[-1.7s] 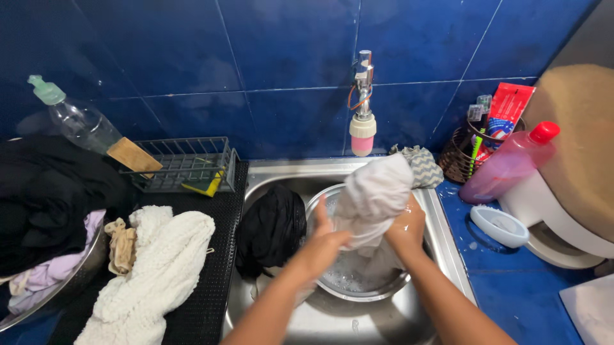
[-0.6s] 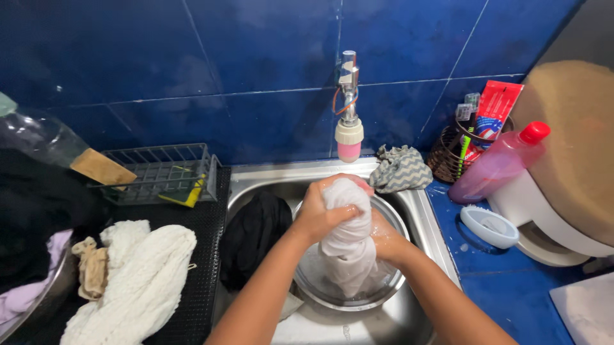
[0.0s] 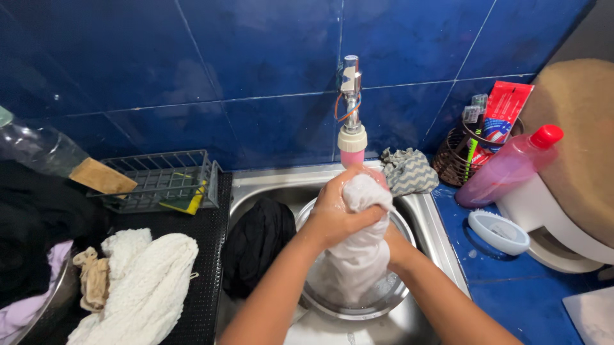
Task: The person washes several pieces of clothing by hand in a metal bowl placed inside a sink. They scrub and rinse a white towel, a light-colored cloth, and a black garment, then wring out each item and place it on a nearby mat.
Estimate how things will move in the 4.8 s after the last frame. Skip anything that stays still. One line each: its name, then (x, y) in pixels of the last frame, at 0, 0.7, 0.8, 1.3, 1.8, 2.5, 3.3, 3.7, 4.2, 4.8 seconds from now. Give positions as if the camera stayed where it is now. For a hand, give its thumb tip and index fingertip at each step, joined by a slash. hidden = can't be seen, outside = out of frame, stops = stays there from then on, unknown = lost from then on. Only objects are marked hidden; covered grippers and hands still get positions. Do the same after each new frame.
white garment: (362, 235) (346, 223) (348, 222) (373, 204) (374, 152) (417, 190) (433, 187) (397, 204) (162, 217) (121, 252)
black garment: (257, 244) (257, 244) (257, 244) (257, 244) (257, 244) (257, 244) (257, 244) (257, 244) (257, 244) (248, 232)
left hand: (382, 213)/(376, 176) (379, 279)/(379, 245) (378, 282)/(382, 253) (397, 256)/(387, 216) (398, 224)/(377, 190) (341, 239)/(392, 241) (401, 244)/(377, 221) (367, 274)/(337, 254) (98, 336)/(48, 301) (232, 271)/(228, 240)
right hand: (347, 233)/(340, 204) (378, 270)/(343, 187) (409, 276)/(345, 197) (363, 211)/(357, 173) (356, 264)/(338, 228) (378, 215)/(380, 211) (384, 198)/(372, 188) (337, 210)/(324, 203) (86, 282)/(99, 284) (258, 247)/(290, 207)

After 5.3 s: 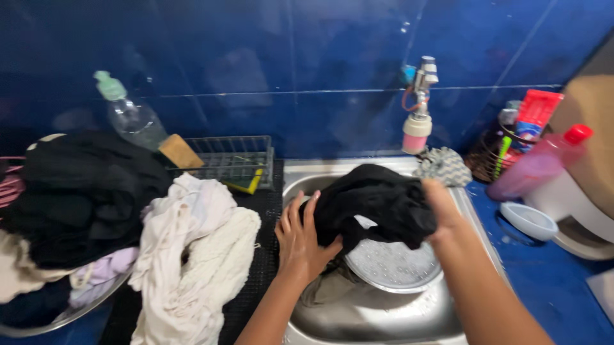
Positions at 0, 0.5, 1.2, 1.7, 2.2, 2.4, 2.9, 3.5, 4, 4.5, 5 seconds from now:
black garment: (372, 204) (398, 229) (387, 222) (422, 197) (401, 237) (394, 228) (399, 226) (396, 205) (387, 233) (388, 240) (395, 240)
left hand: (338, 236)/(313, 193) (377, 259)/(367, 220) (377, 250)/(371, 237) (360, 194)/(362, 181) (382, 255)/(384, 231) (395, 254)/(386, 224) (400, 243)/(377, 218) (387, 172)/(347, 152) (358, 222)/(361, 197) (390, 240)/(380, 207) (375, 212)/(378, 200)
right hand: (407, 181)/(393, 182) (403, 216)/(412, 197) (395, 246)/(399, 237) (495, 179)/(471, 165) (414, 235)/(429, 221) (407, 250)/(425, 227) (406, 244)/(404, 237) (431, 190)/(413, 190) (434, 233)/(430, 220) (393, 241)/(403, 228) (397, 231)/(417, 227)

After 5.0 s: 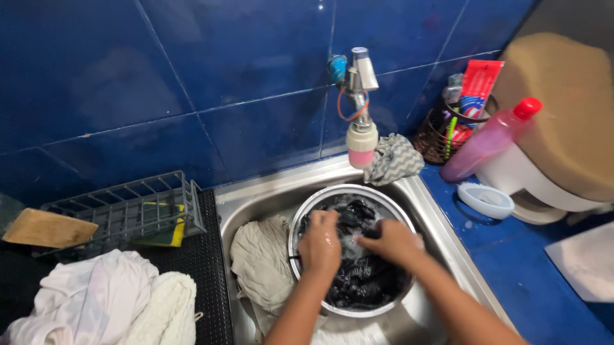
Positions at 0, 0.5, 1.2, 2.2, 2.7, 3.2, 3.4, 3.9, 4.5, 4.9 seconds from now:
black garment: (360, 254) (370, 241) (354, 236) (343, 255) (354, 248) (357, 232) (359, 249) (358, 237) (347, 242) (349, 237)
left hand: (333, 227)/(334, 212) (328, 220)/(322, 204) (346, 278)/(334, 251) (319, 248)/(325, 204) (351, 285)/(353, 219) (364, 259)/(352, 200) (357, 249)/(343, 210) (318, 229)/(312, 212) (355, 283)/(336, 234) (336, 259)/(342, 224)
right hand: (361, 238)/(379, 226) (424, 182)/(428, 180) (367, 259)/(369, 254) (335, 236)/(353, 231) (363, 262)/(363, 216) (367, 240)/(368, 214) (375, 227)/(369, 214) (410, 214)/(425, 198) (358, 241)/(367, 221) (366, 239)/(369, 231)

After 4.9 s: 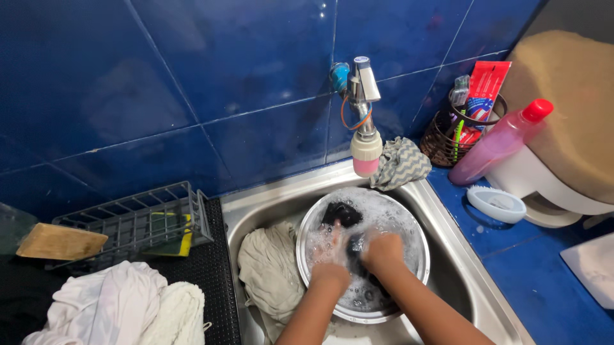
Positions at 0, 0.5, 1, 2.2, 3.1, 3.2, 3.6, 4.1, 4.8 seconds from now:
black garment: (353, 244) (355, 251) (364, 250) (363, 260) (333, 236) (340, 237) (365, 253) (360, 236) (370, 248)
left hand: (341, 268)/(345, 231) (311, 229)/(318, 204) (353, 202)/(336, 171) (353, 260)/(342, 250) (326, 223)/(339, 217) (324, 221)/(354, 217) (339, 234)/(323, 223) (367, 294)/(345, 231) (380, 277)/(348, 213)
right hand: (370, 246)/(373, 237) (380, 237)/(373, 225) (380, 232)/(372, 219) (362, 240)/(368, 217) (298, 275)/(321, 270) (315, 244)/(335, 245) (391, 204)/(400, 200) (375, 286)/(361, 235) (383, 233)/(366, 215)

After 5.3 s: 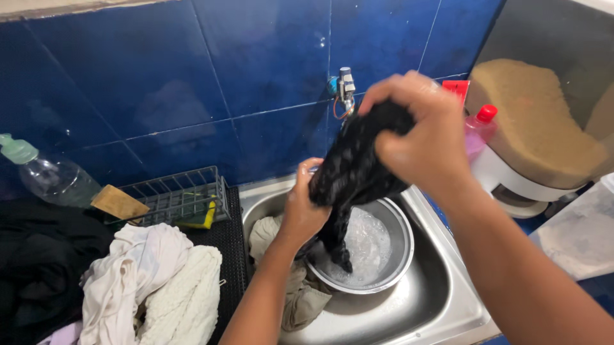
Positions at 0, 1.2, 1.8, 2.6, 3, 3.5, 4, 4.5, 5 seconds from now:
black garment: (357, 168) (357, 238) (370, 190) (364, 215) (360, 218) (356, 217) (354, 206) (358, 219) (358, 223)
left hand: (331, 196)/(318, 166) (355, 273)/(349, 237) (395, 232)/(377, 201) (367, 198)/(369, 188) (366, 202)/(360, 180) (353, 192)/(333, 198) (361, 187)/(354, 171) (365, 191)/(372, 184) (372, 192)/(373, 187)
right hand: (391, 130)/(372, 109) (375, 252)/(365, 219) (377, 167)/(361, 141) (342, 252)/(352, 216) (349, 231)/(358, 206) (358, 211)/(363, 189) (341, 224)/(351, 198) (350, 243)/(343, 224) (358, 246)/(344, 231)

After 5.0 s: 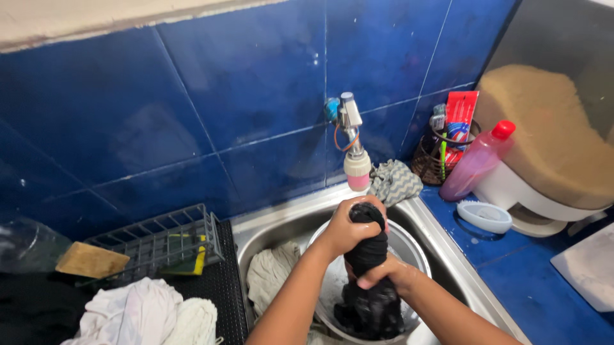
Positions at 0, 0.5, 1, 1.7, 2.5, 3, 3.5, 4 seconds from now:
black garment: (368, 261) (381, 219) (367, 214) (424, 230) (418, 231) (404, 232) (387, 238) (135, 315)
left hand: (383, 228)/(384, 221) (396, 274)/(380, 228) (390, 251)/(378, 235) (422, 244)/(401, 200) (344, 227)/(376, 218) (395, 271)/(389, 238) (366, 271)/(367, 267) outside
right hand: (369, 284)/(353, 266) (360, 240)/(364, 199) (355, 238)/(362, 196) (370, 241)/(361, 234) (382, 232)/(364, 205) (358, 252)/(349, 248) (340, 248)/(336, 250) outside

